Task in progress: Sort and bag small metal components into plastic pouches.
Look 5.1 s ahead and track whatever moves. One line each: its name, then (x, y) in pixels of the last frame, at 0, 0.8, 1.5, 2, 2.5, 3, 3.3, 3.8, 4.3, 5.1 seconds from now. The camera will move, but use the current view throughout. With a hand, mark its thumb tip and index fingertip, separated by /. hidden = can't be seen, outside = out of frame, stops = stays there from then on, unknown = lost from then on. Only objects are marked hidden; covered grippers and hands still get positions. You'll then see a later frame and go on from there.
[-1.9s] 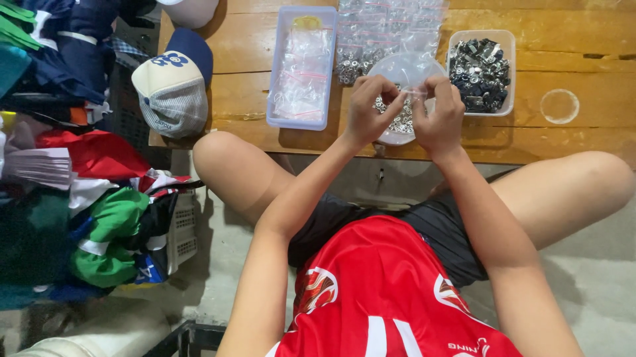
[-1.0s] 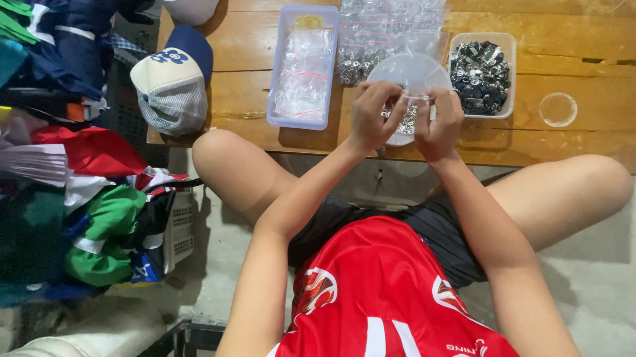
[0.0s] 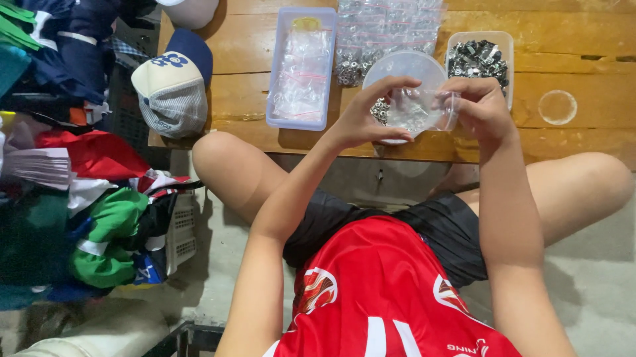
small clear zip pouch: (422, 109) (431, 97) (409, 104) (408, 101) (414, 104) (408, 104) (407, 99) (402, 99) (412, 98) (400, 102)
left hand: (415, 141)/(417, 79) (382, 76)/(373, 60) (413, 123)/(419, 86) (413, 121)/(419, 88) (416, 111)/(420, 93) (418, 117)/(420, 86) (414, 110)/(413, 83) (411, 101)/(408, 76) (413, 118)/(418, 82) (411, 122)/(415, 89)
right hand: (444, 105)/(440, 101) (432, 93)/(430, 93) (411, 100)/(422, 78) (409, 102)/(417, 75) (411, 102)/(415, 72) (414, 99)/(414, 72) (420, 92)/(419, 68) (399, 102)/(402, 95) (418, 89)/(413, 103) (423, 101)/(419, 101)

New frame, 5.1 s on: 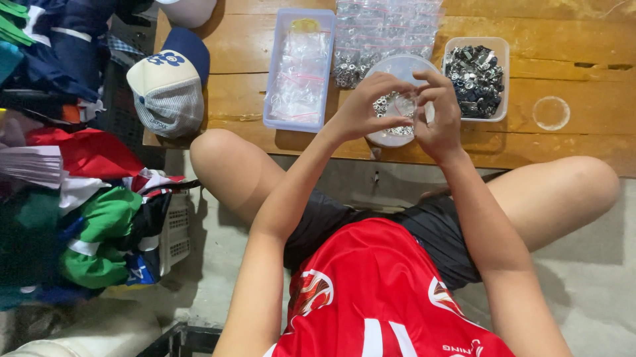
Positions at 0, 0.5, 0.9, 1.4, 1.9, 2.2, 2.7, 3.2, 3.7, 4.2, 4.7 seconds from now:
small clear zip pouch: (400, 105) (391, 85) (391, 85) (394, 85) (409, 75) (399, 85) (399, 87) (396, 79) (399, 85) stops
left hand: (411, 124)/(416, 92) (404, 95)/(399, 63) (405, 97)/(399, 65) (409, 93)/(402, 65) (431, 83)/(417, 56) (425, 87)/(408, 60) (424, 89)/(407, 63) (412, 82)/(397, 66) (413, 91)/(401, 75) stops
right hand: (423, 104)/(420, 104) (395, 111)/(403, 105) (392, 95)/(388, 98) (425, 109)/(416, 107) (455, 144)/(446, 139) (464, 146)/(456, 140) (397, 78)/(393, 74) (415, 59)/(414, 56) (406, 66)/(408, 60) (407, 72)/(402, 65) (408, 70)/(403, 65)

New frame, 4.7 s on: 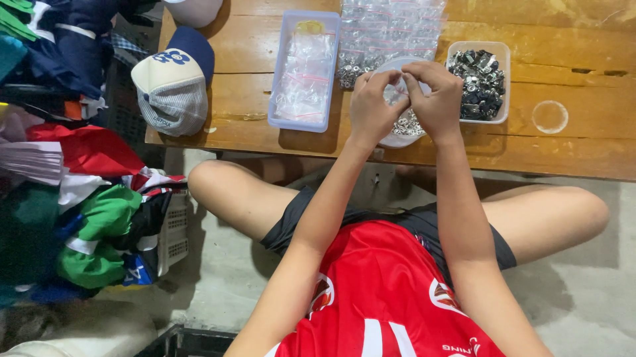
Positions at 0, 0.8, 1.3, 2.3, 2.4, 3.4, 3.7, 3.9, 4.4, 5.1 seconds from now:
small clear zip pouch: (396, 90) (350, 102) (360, 109) (362, 108) (364, 106) (379, 64) (386, 66) (388, 65) (390, 67) (396, 82)
left hand: (410, 93)/(400, 82) (319, 78)/(348, 55) (337, 80)/(374, 63) (337, 83)/(381, 71) (337, 83)/(381, 71) (390, 63)/(389, 37) (403, 66)/(399, 40) (404, 68)/(399, 44) (405, 68)/(402, 46) (413, 88)/(400, 64)
right hand: (406, 74)/(401, 70) (379, 106)/(375, 105) (378, 129)/(380, 135) (385, 132)/(379, 128) (387, 128)/(384, 126) (382, 83)/(378, 83) (386, 73)/(384, 75) (386, 70)/(389, 70) (385, 83)/(381, 75) (415, 53)/(414, 43)

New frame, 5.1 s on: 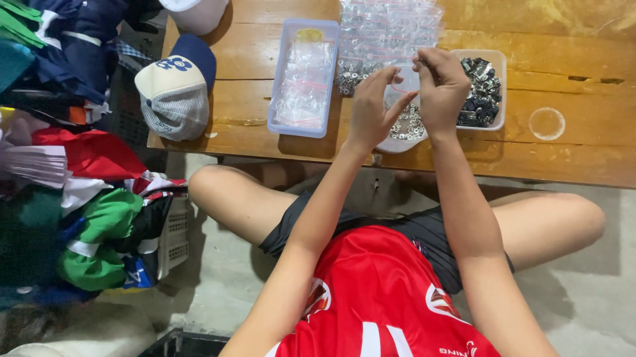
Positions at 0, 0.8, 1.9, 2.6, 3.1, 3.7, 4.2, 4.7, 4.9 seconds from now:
small clear zip pouch: (397, 88) (393, 92) (397, 87) (385, 87) (378, 80) (384, 78) (385, 79) (384, 77) (391, 75)
left hand: (414, 95)/(401, 71) (406, 93)/(397, 77) (409, 93)/(397, 61) (400, 86)/(393, 67) (387, 72)/(390, 51) (397, 76)/(396, 54) (393, 78)/(395, 55) (390, 78)/(393, 54) (402, 80)/(393, 52)
right hand: (416, 60)/(415, 50) (413, 72)/(397, 67) (413, 72)/(399, 59) (416, 72)/(407, 75) (391, 128)/(392, 133) (388, 131)/(381, 134) (388, 128)/(393, 132) (387, 124)/(389, 127) (391, 102)/(391, 111)

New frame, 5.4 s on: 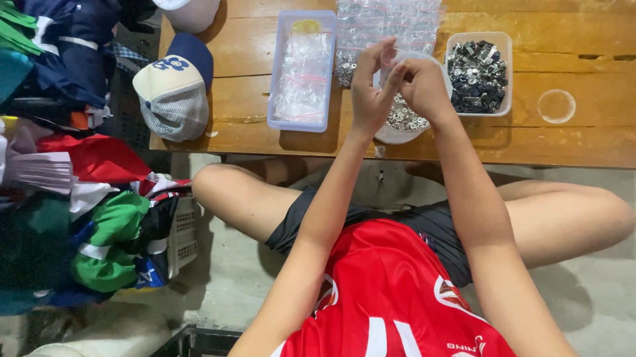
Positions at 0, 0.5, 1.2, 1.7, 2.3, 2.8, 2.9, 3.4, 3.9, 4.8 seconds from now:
small clear zip pouch: (389, 65) (394, 70) (396, 78) (394, 78) (394, 80) (396, 80) (397, 82) (400, 80) (403, 81) (401, 50)
left hand: (402, 67)/(394, 42) (410, 73)/(403, 44) (413, 79)/(400, 57) (406, 77)/(397, 56) (401, 79)/(395, 59) (405, 79)/(402, 60) (406, 80)/(404, 61) (409, 82)/(408, 60) (416, 90)/(408, 58) (402, 66)/(402, 50)
right hand: (388, 70)/(394, 85) (396, 67)/(389, 54) (419, 46)/(411, 41) (408, 54)/(395, 51) (401, 61)/(389, 47) (409, 69)/(391, 43) (409, 69)/(391, 42) (413, 69)/(395, 41) (415, 61)/(402, 33) (397, 69)/(407, 60)

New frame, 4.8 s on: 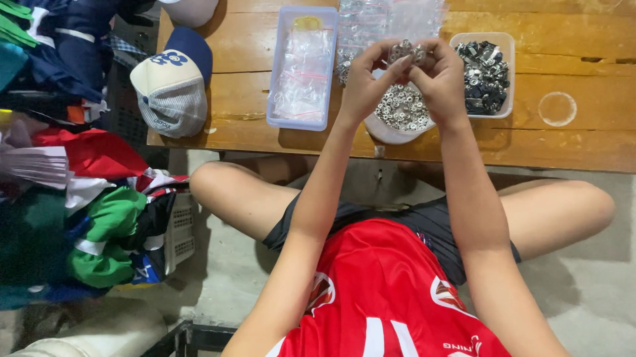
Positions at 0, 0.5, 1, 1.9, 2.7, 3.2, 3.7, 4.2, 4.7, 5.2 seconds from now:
small clear zip pouch: (405, 45) (390, 45) (347, 45) (349, 69) (366, 65) (366, 52) (387, 82) (397, 85) stops
left hand: (406, 61)/(406, 46) (399, 58)/(407, 42) (311, 21)/(365, 4) (323, 45)/(366, 28) (348, 44)/(386, 23) (364, 56)/(375, 30) (401, 86)/(395, 55) (416, 98)/(406, 69) (417, 97)/(408, 71) (419, 101)/(409, 74)
right hand: (401, 64)/(411, 56) (398, 69)/(397, 67) (380, 107)/(376, 94) (390, 134)/(390, 137) (390, 125)/(390, 135) (386, 122)/(386, 127) (416, 71)/(410, 68) (419, 59)/(414, 51) (411, 68)/(406, 63) (408, 80)/(406, 74)

